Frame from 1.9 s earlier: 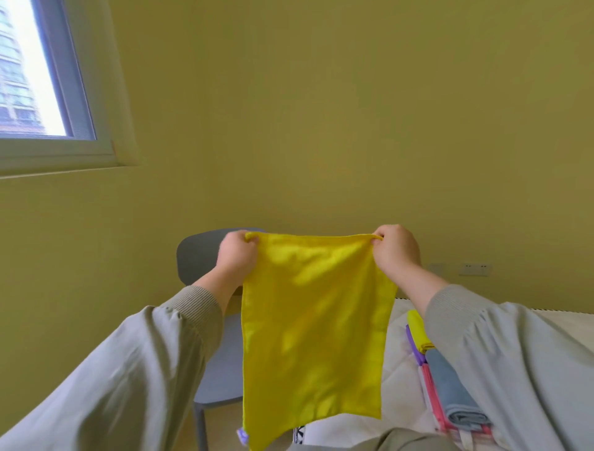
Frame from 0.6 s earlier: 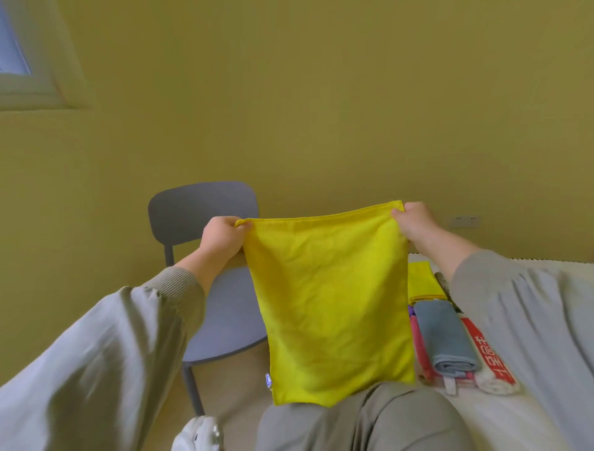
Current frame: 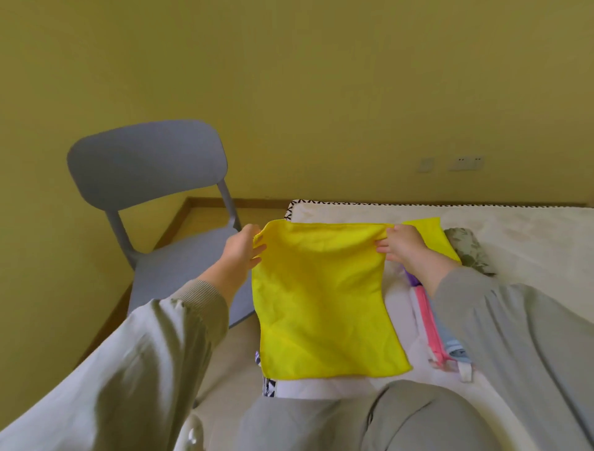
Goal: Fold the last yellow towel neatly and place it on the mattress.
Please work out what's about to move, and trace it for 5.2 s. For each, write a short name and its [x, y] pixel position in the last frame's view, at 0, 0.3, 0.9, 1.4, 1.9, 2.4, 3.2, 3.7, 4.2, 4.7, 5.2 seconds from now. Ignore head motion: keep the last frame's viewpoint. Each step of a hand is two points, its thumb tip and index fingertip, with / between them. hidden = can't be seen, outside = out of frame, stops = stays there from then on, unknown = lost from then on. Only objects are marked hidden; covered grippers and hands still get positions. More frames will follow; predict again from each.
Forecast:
yellow towel: [323, 299] [328, 281] [332, 307] [331, 317] [330, 320] [325, 321] [333, 322] stops
left hand: [260, 231]/[260, 232] [266, 207]/[269, 207] [271, 296]/[273, 296] [269, 338]/[283, 337] [265, 353]/[278, 353] [264, 340]/[260, 347] [264, 284]/[262, 288] [314, 308]/[310, 285] [318, 312]/[312, 288] stops
right hand: [388, 227]/[381, 233] [389, 192]/[378, 207] [399, 294]/[398, 296] [398, 328]/[400, 325] [400, 332]/[403, 329] [377, 320]/[378, 310] [305, 314]/[313, 288] [326, 302]/[326, 282] [356, 288]/[365, 266] [360, 297]/[365, 278] [373, 294]/[394, 295]

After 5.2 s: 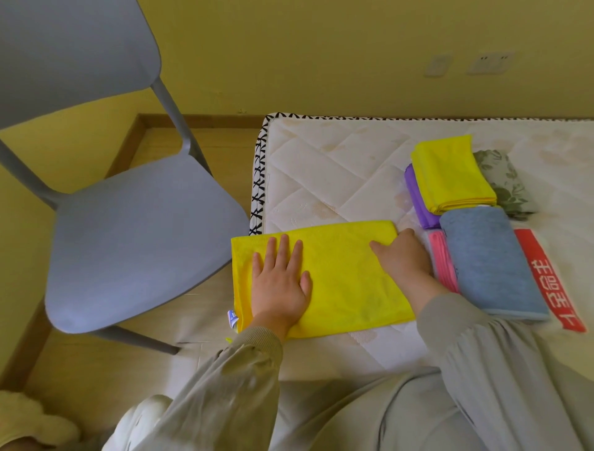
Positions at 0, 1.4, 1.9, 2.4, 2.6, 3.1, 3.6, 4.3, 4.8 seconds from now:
yellow towel: [323, 279] [244, 291] [160, 308] [145, 338] [174, 328] [199, 299] [191, 288] [255, 251] [294, 243]
left hand: [306, 268]/[297, 237] [183, 30]/[146, 48] unknown
right hand: [374, 241]/[399, 241] [246, 108]/[264, 54] unknown

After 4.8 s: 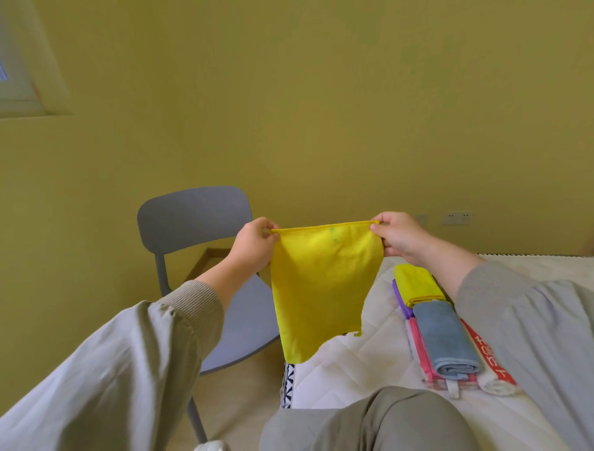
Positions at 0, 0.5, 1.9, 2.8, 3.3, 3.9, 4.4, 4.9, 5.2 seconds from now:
yellow towel: [322, 284] [328, 316] [332, 339] [330, 343] [334, 348] [337, 347] [335, 328] [328, 312] [329, 314]
left hand: [273, 231]/[277, 231] [291, 268]/[297, 271] [298, 356]/[311, 351] [322, 328]/[321, 310] [325, 335]/[318, 315] [323, 337]/[315, 317] [328, 318]/[315, 286] [325, 300]/[329, 296] [323, 296]/[327, 294]
right hand: [370, 227]/[366, 228] [364, 272]/[371, 280] [372, 355]/[369, 358] [336, 327]/[334, 310] [345, 337]/[349, 318] [355, 331]/[364, 342] [341, 314]/[345, 307] [365, 265]/[352, 288] [371, 298]/[344, 316]

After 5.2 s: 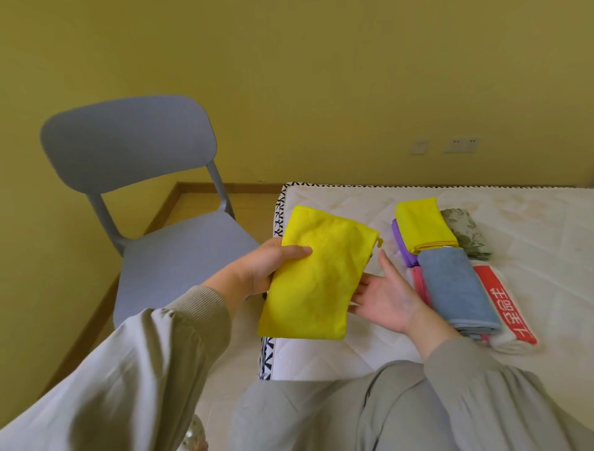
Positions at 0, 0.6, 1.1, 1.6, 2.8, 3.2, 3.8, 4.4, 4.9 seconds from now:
yellow towel: [317, 273] [322, 300] [323, 305] [322, 301] [324, 309] stops
left hand: [310, 250]/[316, 246] [289, 281]/[285, 280] [297, 287]/[292, 287] [293, 290]/[287, 282] [299, 300]/[289, 308] [292, 318]/[295, 309] [300, 318]/[289, 300] stops
right hand: [374, 250]/[336, 273] [344, 290]/[344, 292] [346, 293]/[354, 296] [346, 294]/[353, 285] [358, 282]/[350, 296] [343, 310]/[344, 312] [349, 308]/[354, 303] [354, 293]/[349, 303] [339, 317]/[348, 312]

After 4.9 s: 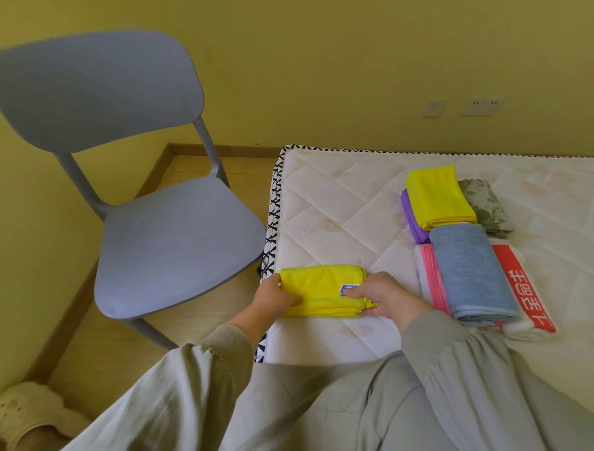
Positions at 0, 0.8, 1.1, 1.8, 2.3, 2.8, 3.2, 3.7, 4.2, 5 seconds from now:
yellow towel: [323, 290] [325, 291] [322, 293] [323, 291] [324, 288] [358, 261] [432, 195] [447, 187] [443, 186] [432, 201]
left hand: [301, 297]/[288, 277] [317, 289]/[314, 261] [314, 294]/[311, 263] [313, 292]/[311, 263] [312, 292]/[310, 263] [312, 269]/[303, 244] [374, 266]/[366, 244] [378, 267]/[376, 242] stops
right hand: [339, 296]/[349, 290] [337, 269]/[338, 245] [327, 289]/[332, 261] [353, 283]/[346, 288] [333, 294]/[332, 289] [365, 265]/[358, 254] [426, 200]/[422, 196] [452, 203]/[436, 183] [439, 216]/[432, 191] [410, 204]/[420, 182]

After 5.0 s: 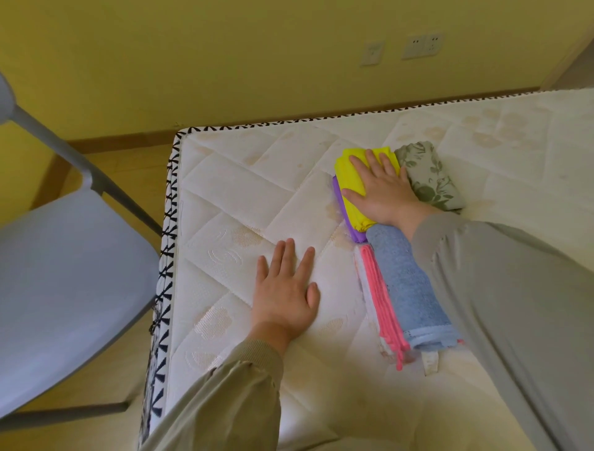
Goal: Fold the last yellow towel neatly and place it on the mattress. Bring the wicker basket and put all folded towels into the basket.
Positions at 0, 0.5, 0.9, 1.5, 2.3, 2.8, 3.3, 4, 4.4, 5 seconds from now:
yellow towel: [367, 184] [366, 185] [382, 170] [382, 170] [382, 170] hidden hidden hidden hidden hidden
left hand: [312, 281]/[308, 246] [311, 282]/[307, 246] [313, 278]/[305, 241] [275, 232]/[259, 168] unknown
right hand: [343, 189]/[353, 156] [343, 189]/[351, 155] [346, 190]/[357, 157] [316, 203]/[332, 151] unknown

